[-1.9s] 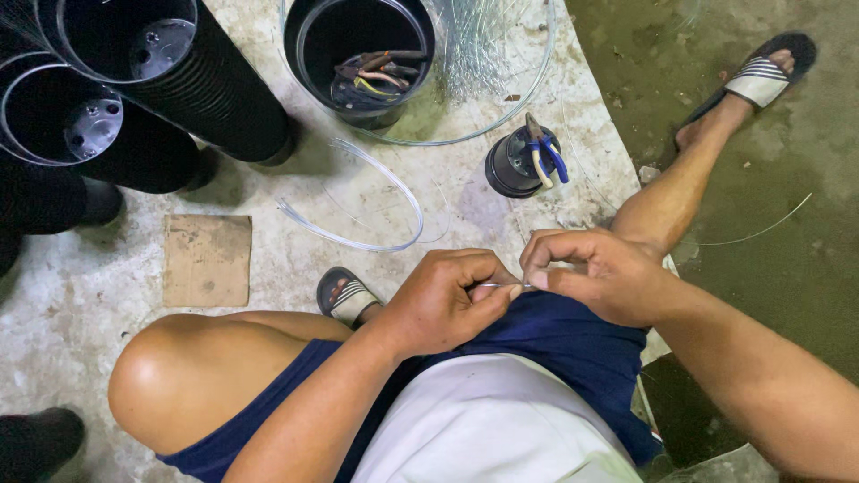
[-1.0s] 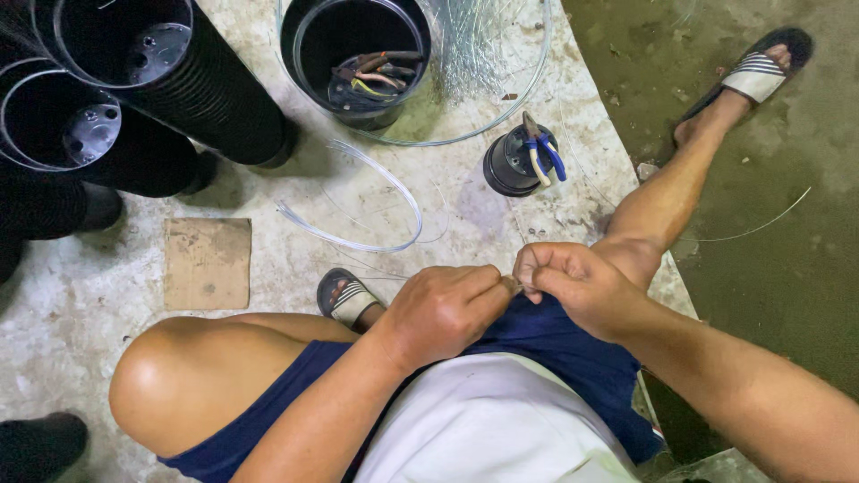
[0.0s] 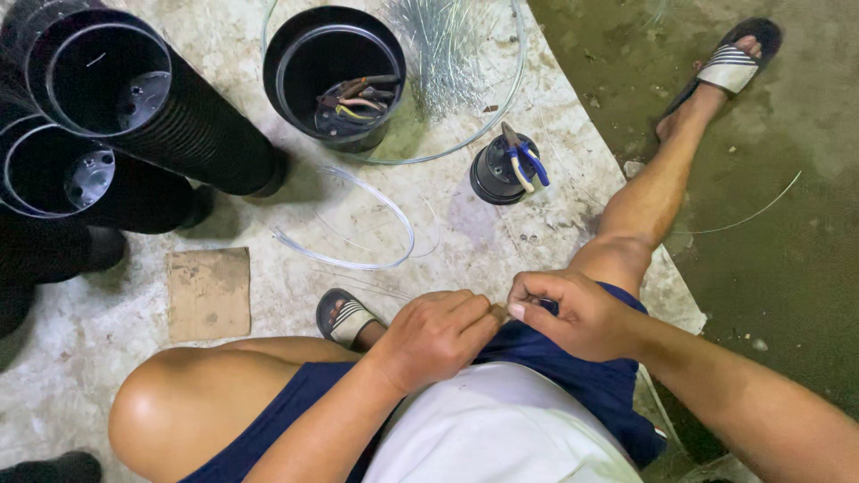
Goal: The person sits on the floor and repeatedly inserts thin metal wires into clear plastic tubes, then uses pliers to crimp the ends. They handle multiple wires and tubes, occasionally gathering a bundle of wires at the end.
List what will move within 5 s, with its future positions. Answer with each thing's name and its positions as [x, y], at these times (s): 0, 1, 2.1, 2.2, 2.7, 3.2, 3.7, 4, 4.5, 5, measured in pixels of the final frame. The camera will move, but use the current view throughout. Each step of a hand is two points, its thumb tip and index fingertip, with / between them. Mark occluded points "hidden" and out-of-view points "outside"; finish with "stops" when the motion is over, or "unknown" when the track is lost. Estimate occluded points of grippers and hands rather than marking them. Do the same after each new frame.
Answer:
blue and cream handled pliers: [521, 156] [521, 156] [519, 167] [524, 169] [500, 224] [491, 260] [476, 259] [465, 272] [463, 276] [464, 280]
few thin wires twisted together: [409, 298] [475, 209] [472, 155] [462, 146] [471, 143] [490, 146] [493, 145] [506, 146] [507, 141] [505, 129]
left hand: [493, 331]/[484, 328] [479, 285]/[469, 245] [432, 252]/[430, 242] [428, 252]/[426, 239] [421, 246]/[419, 239] [418, 251]/[416, 241] [425, 255]/[425, 249] [426, 258]/[426, 252] [435, 256]/[440, 263] [436, 258]/[449, 264]
right hand: [515, 310]/[519, 314] [470, 268]/[467, 269] [522, 196]/[545, 168] [524, 187]/[547, 171] [494, 232]/[500, 204] [502, 272]/[497, 269] [494, 285]/[485, 278] [489, 301]/[476, 292] [484, 300]/[481, 290] [483, 302]/[483, 289]

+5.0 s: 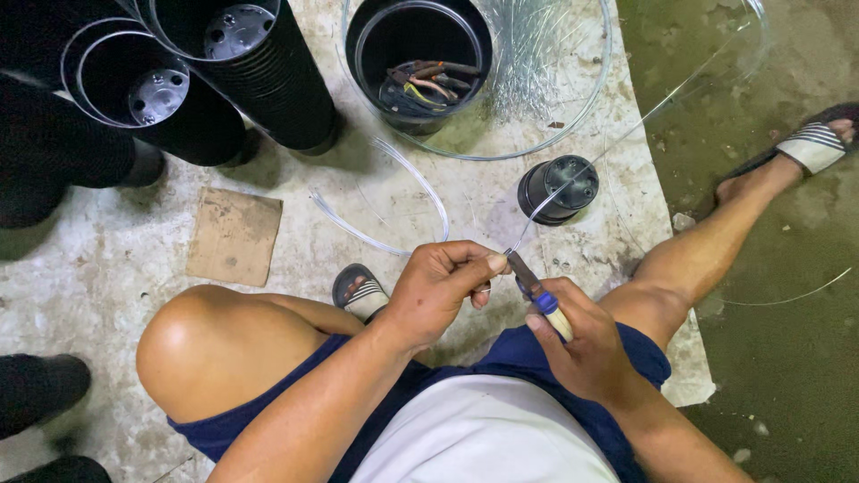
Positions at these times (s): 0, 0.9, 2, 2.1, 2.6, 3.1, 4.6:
blue and cream handled pliers: [541, 297] [546, 297] [533, 282] [533, 281] [536, 283] [535, 285] [543, 288]
few thin wires twisted together: [607, 152] [622, 142] [581, 143] [582, 141] [594, 139] [580, 145] [620, 151]
left hand: [499, 263]/[508, 273] [496, 264]/[507, 277] [491, 258]/[490, 233] [491, 256]/[490, 233] [494, 257]/[493, 235] [494, 254]/[494, 243] [499, 252]/[505, 251]

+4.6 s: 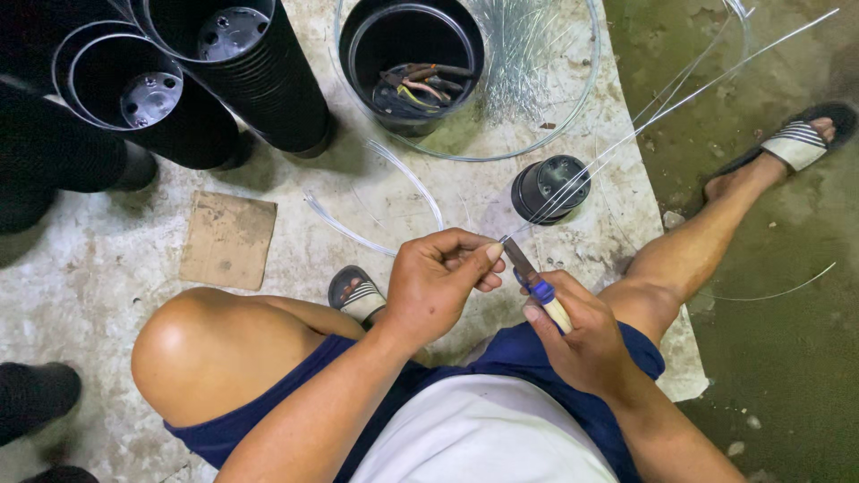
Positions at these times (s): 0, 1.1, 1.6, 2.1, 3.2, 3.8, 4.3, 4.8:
blue and cream handled pliers: [538, 286] [539, 292] [541, 296] [541, 297] [570, 179] [579, 191] stops
few thin wires twisted together: [611, 152] [625, 155] [630, 163] [634, 164] [621, 153] [624, 187] [607, 224] [632, 237]
left hand: [494, 251]/[500, 251] [490, 254]/[498, 261] [490, 258]/[500, 268] [491, 260]/[499, 270] [490, 255]/[499, 255] [504, 261]/[508, 261] [518, 292]/[524, 306] [519, 292]/[528, 306]
right hand: [529, 310]/[529, 296] [529, 311]/[528, 302] [529, 316]/[532, 309] [529, 313]/[532, 306] [559, 198]/[587, 180] [525, 271]/[514, 248] [528, 286]/[519, 282] [538, 272]/[526, 272]

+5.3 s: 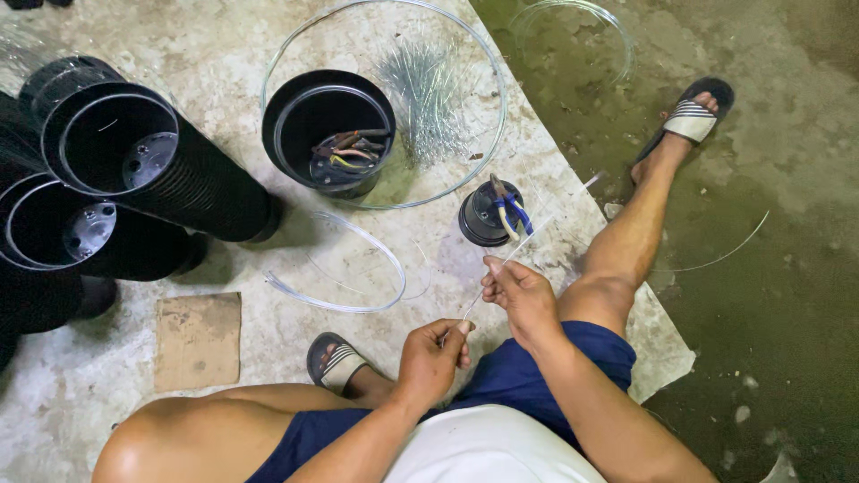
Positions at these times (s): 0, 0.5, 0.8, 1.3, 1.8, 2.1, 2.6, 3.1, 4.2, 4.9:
few thin wires twisted together: [530, 237] [455, 277] [402, 258] [392, 274] [393, 283] [402, 287] [449, 222] [432, 110] hidden hidden
left hand: [468, 327]/[477, 336] [449, 301]/[438, 278] [419, 276]/[428, 264] [366, 249]/[381, 238] [359, 252]/[377, 246] [361, 254]/[382, 250] [355, 261]/[315, 238] [338, 271]/[308, 245] [294, 287]/[296, 234] [49, 372]/[99, 341]
right hand: [496, 267]/[484, 265] [468, 308]/[458, 315] [454, 332]/[443, 343] [469, 348]/[459, 359] [475, 351]/[465, 350] [481, 354]/[470, 352] [491, 278]/[481, 274] [449, 119]/[463, 111] [490, 379]/[513, 368] [651, 369]/[654, 349]

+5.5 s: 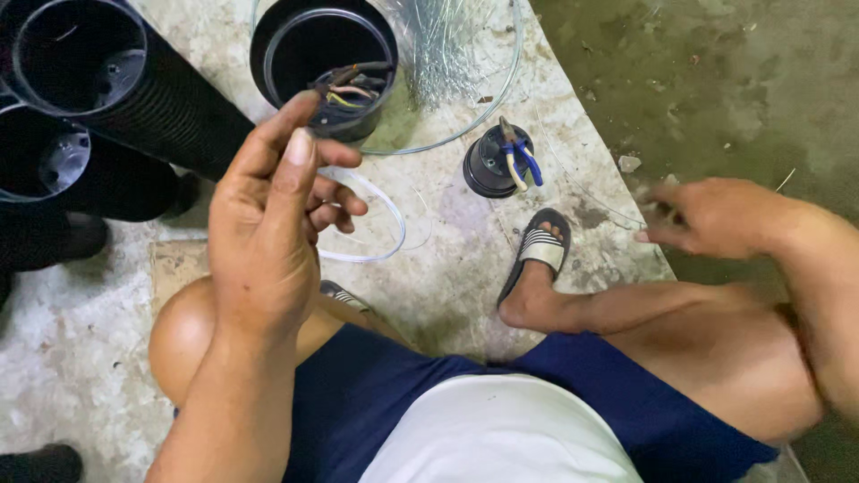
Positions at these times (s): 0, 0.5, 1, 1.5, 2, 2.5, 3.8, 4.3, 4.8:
large bundle of cut silver wires: [440, 47] [440, 47] [440, 47] [440, 47] [440, 47] [422, 25] outside [421, 71] [300, 243]
small upturned black pot stack: [497, 162] [497, 162] [504, 159] [518, 166] stops
left hand: [298, 139]/[312, 96] [459, 175]/[454, 173] [494, 161]/[473, 176] [468, 164]/[456, 173] [417, 114]/[385, 112] [416, 105]/[390, 121] [520, 88]/[472, 70] [453, 126]/[449, 120] [348, 207]/[352, 207]
right hand: [645, 239]/[650, 200] [565, 139]/[573, 121] [531, 150]/[529, 143] [527, 134]/[525, 148] [477, 100]/[490, 92] [445, 100]/[461, 108] [506, 110]/[498, 102] [463, 190]/[453, 164] [431, 180]/[430, 184]

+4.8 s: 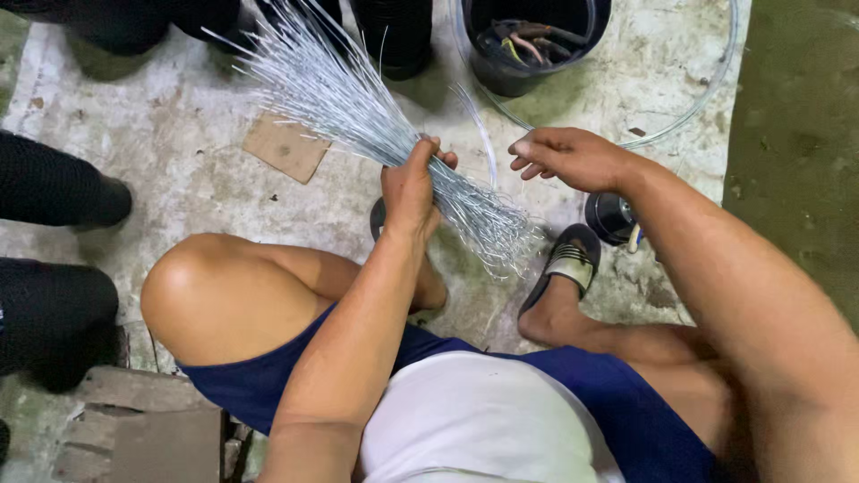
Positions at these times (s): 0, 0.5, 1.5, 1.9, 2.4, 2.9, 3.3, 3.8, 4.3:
large bundle of cut silver wires: [389, 141] [427, 210] [527, 186] stops
small bunch of silver wires: hidden hidden hidden hidden [538, 233] [658, 284] [548, 167] [470, 163] [487, 168]
left hand: [433, 140]/[435, 143] [467, 216]/[465, 217] [499, 227]/[483, 220] [512, 254]/[516, 245] [502, 267]/[517, 254] [513, 269]/[524, 248] [571, 174]/[581, 182] [472, 138]/[492, 165] [531, 158]/[548, 185]
right hand: [521, 151]/[515, 157] [497, 194]/[485, 215] [542, 241]/[533, 245] [529, 259]/[528, 256] [530, 253]/[530, 261] [666, 328]/[657, 351] [568, 259]/[565, 265] [672, 251]/[642, 206] [668, 213]/[629, 164]

